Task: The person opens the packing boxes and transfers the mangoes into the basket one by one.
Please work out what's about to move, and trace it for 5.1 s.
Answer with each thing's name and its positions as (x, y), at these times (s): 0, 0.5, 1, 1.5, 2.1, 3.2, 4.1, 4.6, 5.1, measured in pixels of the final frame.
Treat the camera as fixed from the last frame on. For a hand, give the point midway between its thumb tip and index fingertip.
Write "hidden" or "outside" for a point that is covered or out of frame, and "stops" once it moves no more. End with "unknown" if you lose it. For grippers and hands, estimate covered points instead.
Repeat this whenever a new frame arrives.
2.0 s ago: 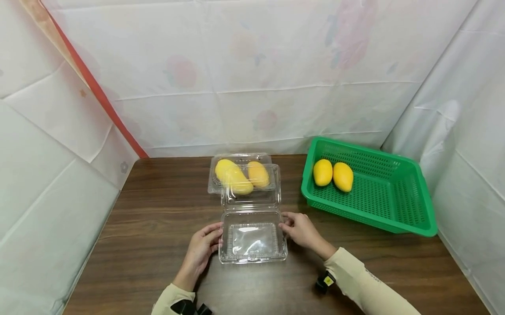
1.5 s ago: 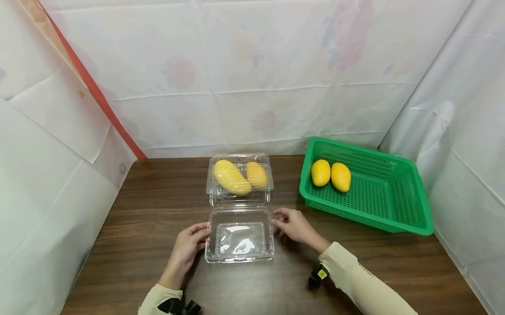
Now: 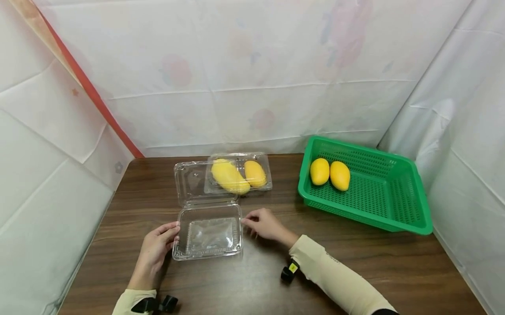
empty clear plastic clamshell box: (207, 215) (184, 210) (165, 204) (146, 192) stops
left hand: (172, 226) (149, 222) (127, 214) (104, 203) (93, 201) (143, 182) (176, 187) (189, 187) (196, 188)
right hand: (235, 224) (210, 221) (190, 211) (199, 211) (221, 205) (240, 194) (260, 184) stops

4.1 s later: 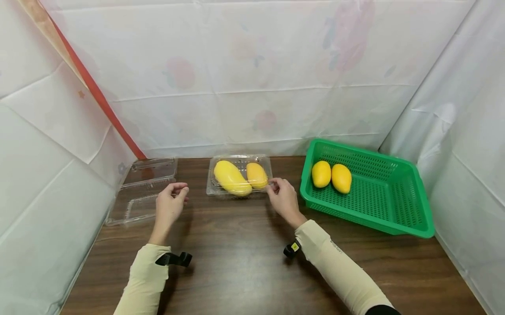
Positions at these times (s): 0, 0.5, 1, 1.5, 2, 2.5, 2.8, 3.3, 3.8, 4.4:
clear clamshell box with two mangoes: (240, 176) (240, 175) (240, 176) (240, 178) (238, 188) (242, 200) (242, 206) stops
left hand: (179, 187) (191, 188) (199, 189) (199, 192) (198, 205) (200, 219) (199, 226) (199, 226) (217, 236) (250, 234)
right hand: (261, 185) (266, 185) (265, 186) (264, 189) (265, 201) (271, 214) (273, 225) stops

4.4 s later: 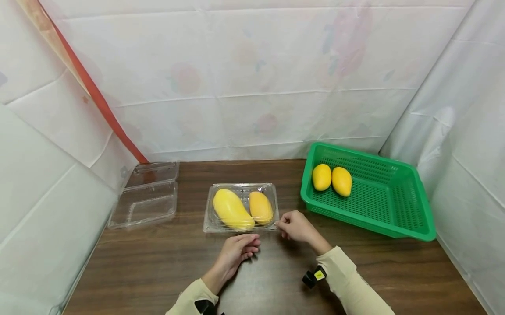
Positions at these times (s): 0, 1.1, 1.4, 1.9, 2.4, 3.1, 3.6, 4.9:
left hand: (251, 236) (266, 231) (266, 231) (264, 231) (265, 234) (250, 229) stops
right hand: (273, 229) (272, 229) (272, 230) (273, 230) (274, 220) (274, 225) (272, 223) (271, 218)

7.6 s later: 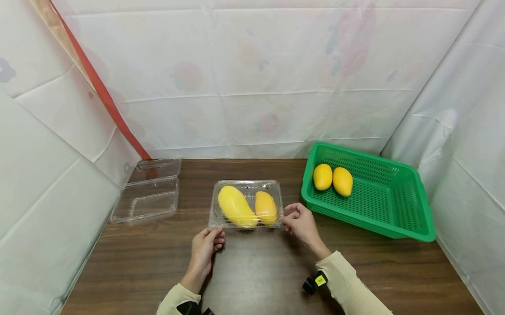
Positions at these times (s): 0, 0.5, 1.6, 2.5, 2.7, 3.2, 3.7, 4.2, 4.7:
left hand: (215, 230) (215, 229) (219, 231) (218, 231) (219, 231) (219, 231) (217, 233) (217, 234) (207, 222)
right hand: (277, 216) (269, 225) (253, 224) (236, 217) (229, 218) (221, 219) (222, 213) (228, 207) (235, 208)

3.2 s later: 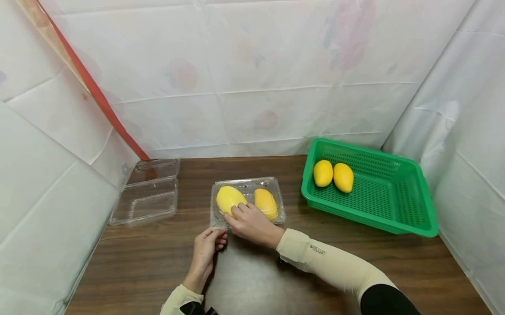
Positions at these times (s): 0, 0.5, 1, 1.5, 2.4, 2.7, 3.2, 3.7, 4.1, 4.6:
left hand: (219, 231) (217, 233) (217, 234) (207, 222) stops
right hand: (221, 219) (221, 213) (227, 206) (234, 208) (241, 194) (249, 176) (269, 161) (266, 183) (265, 193) (268, 195)

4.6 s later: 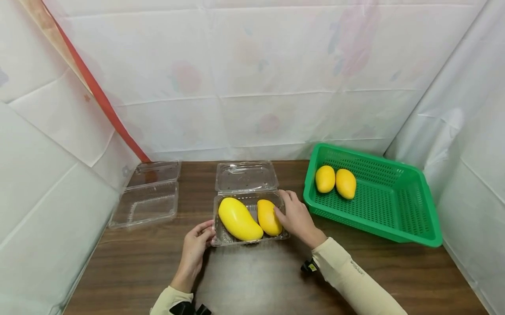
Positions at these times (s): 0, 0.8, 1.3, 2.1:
right hand: (269, 200) (276, 208) stops

